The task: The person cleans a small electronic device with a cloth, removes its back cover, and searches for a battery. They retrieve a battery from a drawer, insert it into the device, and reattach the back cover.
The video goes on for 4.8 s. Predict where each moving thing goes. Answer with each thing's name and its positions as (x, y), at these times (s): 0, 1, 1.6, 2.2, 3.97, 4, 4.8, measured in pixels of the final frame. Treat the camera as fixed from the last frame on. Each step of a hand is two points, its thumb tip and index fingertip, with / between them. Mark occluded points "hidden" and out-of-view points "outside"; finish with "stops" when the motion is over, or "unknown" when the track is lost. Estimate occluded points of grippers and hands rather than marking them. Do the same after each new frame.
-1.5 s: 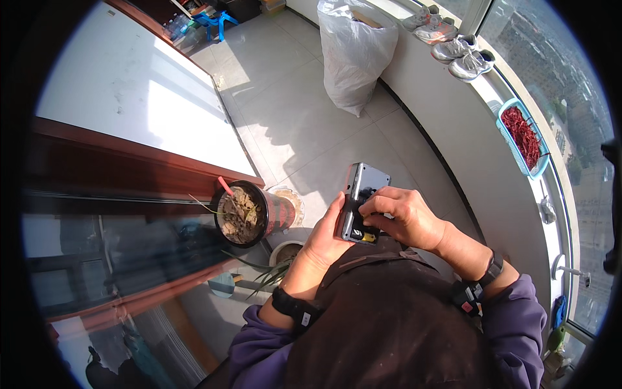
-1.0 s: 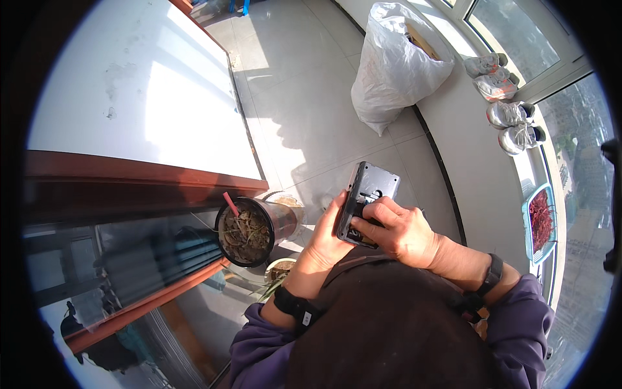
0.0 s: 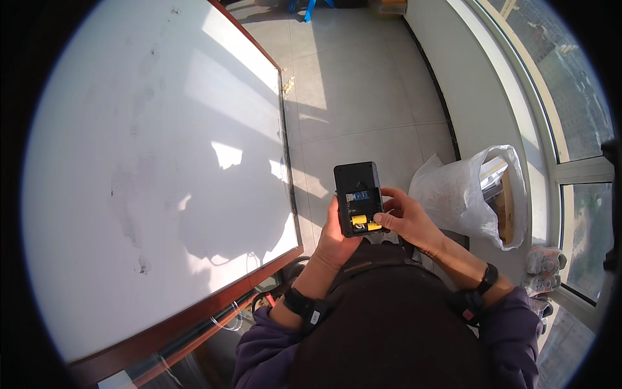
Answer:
black and orange electronic device: (359, 199) (319, 22) outside outside (157, 46) (156, 49) (121, 84)
black back cover: hidden (340, 32) outside outside (170, 26) (169, 28) (142, 59)
left hand: (335, 195)/(364, 189) (319, 23)/(319, 26) outside outside (158, 43)/(159, 46) (157, 45)/(158, 49) (123, 80)/(123, 85)
right hand: (376, 216)/(379, 194) (325, 23)/(330, 25) outside outside (163, 32)/(164, 32) (162, 33)/(163, 33) (139, 64)/(139, 64)

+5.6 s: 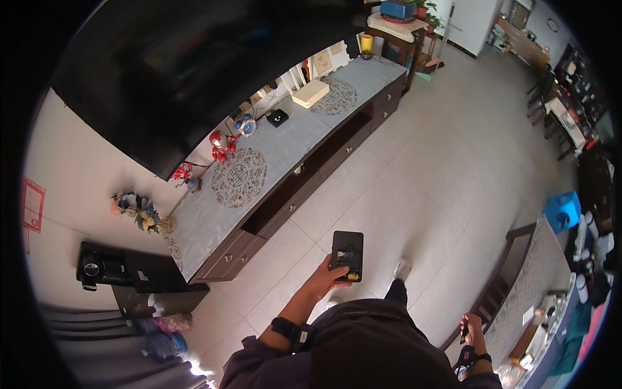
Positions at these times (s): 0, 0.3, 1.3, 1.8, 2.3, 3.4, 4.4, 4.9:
black and orange electronic device: (347, 256) (340, 228) (357, 194) (343, 184) (328, 176) (316, 155) (311, 158) (311, 158)
black back cover: (464, 334) (466, 233) (376, 169) (363, 165) (369, 167) hidden (378, 148) (377, 156)
wooden drawer: (348, 148) (348, 148) (348, 148) (349, 152) (350, 159) (375, 182) stops
translucent plastic bag: hidden hidden hidden hidden (356, 142) (372, 156) (361, 161) (354, 162)
left hand: (346, 270)/(343, 255) (344, 235)/(341, 230) (363, 195)/(358, 196) (346, 186)/(346, 187) (331, 178)/(329, 178) (316, 153)/(312, 156) (356, 155)/(354, 156) (345, 157)/(346, 159)
right hand: (464, 313)/(465, 316) (457, 216)/(456, 219) (363, 162)/(364, 162) (350, 156)/(353, 155) (355, 162)/(357, 165) (381, 152)/(378, 150) (368, 155)/(363, 157) (365, 164)/(362, 164)

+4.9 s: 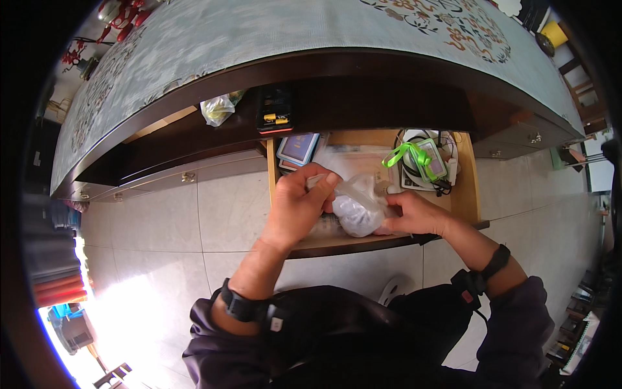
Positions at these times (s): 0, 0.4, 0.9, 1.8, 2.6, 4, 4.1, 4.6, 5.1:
black back cover: (425, 237) (443, 231) (488, 233) (478, 227) (485, 233) (467, 248) (464, 249) (461, 246) (465, 241)
translucent plastic bag: (358, 206) (375, 202) (434, 202) (414, 195) (431, 202) (414, 207) (410, 206) (404, 205) (405, 205)
left hand: (338, 181)/(341, 187) (297, 155)/(304, 161) (327, 208)/(333, 188) (369, 187)/(373, 182) (398, 174)/(395, 175) (398, 212)/(398, 206) (392, 209)/(392, 205) (391, 203)/(383, 193) (375, 202)/(374, 195)
right hand: (381, 231)/(378, 216) (405, 216)/(395, 207) (465, 215)/(455, 203) (454, 202)/(455, 199) (467, 202)/(472, 207) (444, 218)/(447, 216) (440, 220)/(443, 217) (435, 217)/(439, 215) (442, 210)/(444, 209)

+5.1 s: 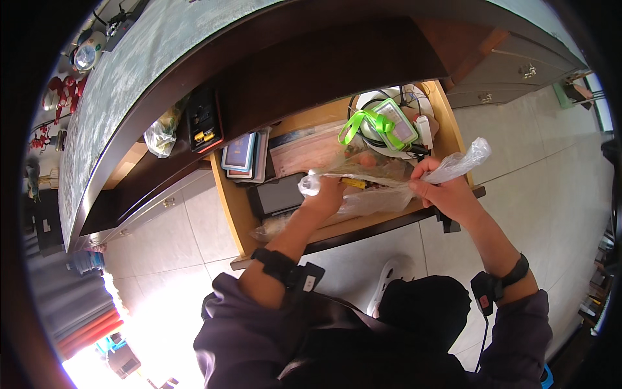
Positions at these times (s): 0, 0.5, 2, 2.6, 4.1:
black back cover: (448, 222) (470, 223) (453, 217) (491, 236) (329, 139)
translucent plastic bag: (375, 183) (388, 178) (381, 169) (397, 173) hidden
left hand: (345, 184)/(344, 176) (387, 181)/(388, 173) (416, 204)/(412, 190) (403, 192)/(396, 181) (96, 76)/(104, 80)
right hand: (410, 187)/(416, 184) (446, 180)/(450, 179) (416, 188)/(405, 175) (445, 216)/(443, 221) (248, 91)/(224, 83)

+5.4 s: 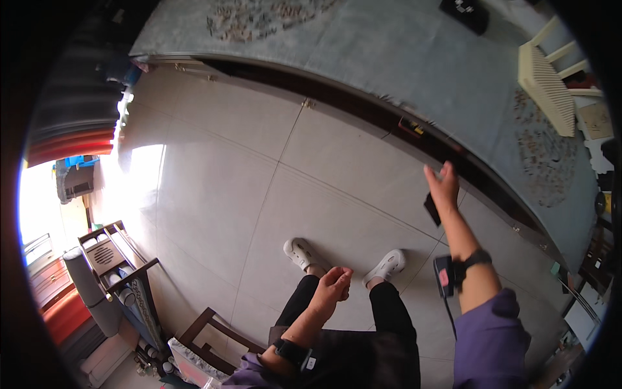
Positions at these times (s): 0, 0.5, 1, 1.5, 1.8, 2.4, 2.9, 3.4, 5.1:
black and orange electronic device: (415, 126) (414, 126) (132, 299) (58, 252) (45, 245) (43, 232) (44, 216) (48, 221) (59, 239)
black back cover: (432, 209) (429, 179) (245, 216) (72, 254) (48, 231) (39, 198) (44, 186) (47, 196) hidden
yellow and black battery: hidden hidden hidden hidden hidden (44, 204) (47, 193) (50, 201) (61, 236)
left hand: (348, 272)/(350, 275) (297, 273)/(301, 272) (145, 291)/(164, 269) (62, 257)/(59, 234) (49, 258)/(48, 234) (47, 244)/(47, 222) (48, 227)/(48, 211) (51, 229)/(51, 216) (62, 244)/(62, 238)
right hand: (425, 166)/(443, 160) (410, 143)/(437, 131) (177, 326)/(152, 267) (72, 246)/(70, 239) (53, 232)/(51, 231) (42, 204)/(45, 203) (45, 193)/(48, 193) (49, 201)/(50, 201) (59, 232)/(60, 232)

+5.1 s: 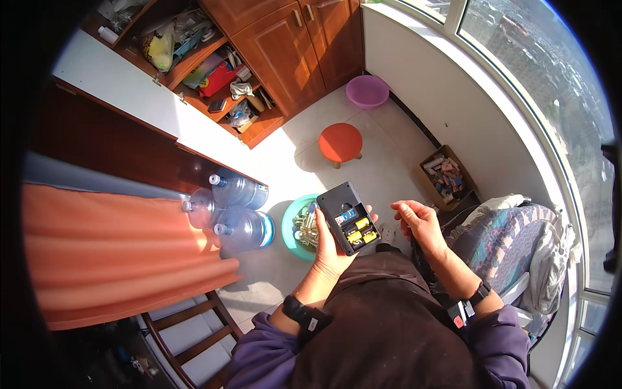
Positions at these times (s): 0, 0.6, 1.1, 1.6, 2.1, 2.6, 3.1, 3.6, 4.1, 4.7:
black and orange electronic device: (347, 218) (334, 160) (270, 125) (246, 114) (262, 129) (285, 146) (272, 150) (266, 149) (271, 136) (270, 137)
black back cover: hidden (390, 154) (298, 89) (254, 89) (250, 121) (285, 143) (274, 148) (270, 144) hidden hidden
yellow and black battery: (357, 227) (342, 164) (277, 125) (252, 112) hidden hidden hidden hidden hidden hidden
left hand: (312, 213)/(351, 204) (307, 156)/(336, 144) (250, 134)/(270, 115) (232, 127)/(245, 106) (253, 143)/(258, 129) (283, 158)/(284, 147) (266, 163)/(274, 151) (259, 155)/(259, 153) (266, 144)/(269, 143) (260, 150)/(266, 145)
right hand: (391, 216)/(383, 216) (391, 137)/(384, 141) (304, 81)/(303, 80) (253, 81)/(250, 82) (248, 118)/(245, 121) (283, 143)/(280, 146) (267, 147)/(265, 150) (259, 148)/(256, 154) (279, 130)/(266, 131) (267, 132)/(262, 134)

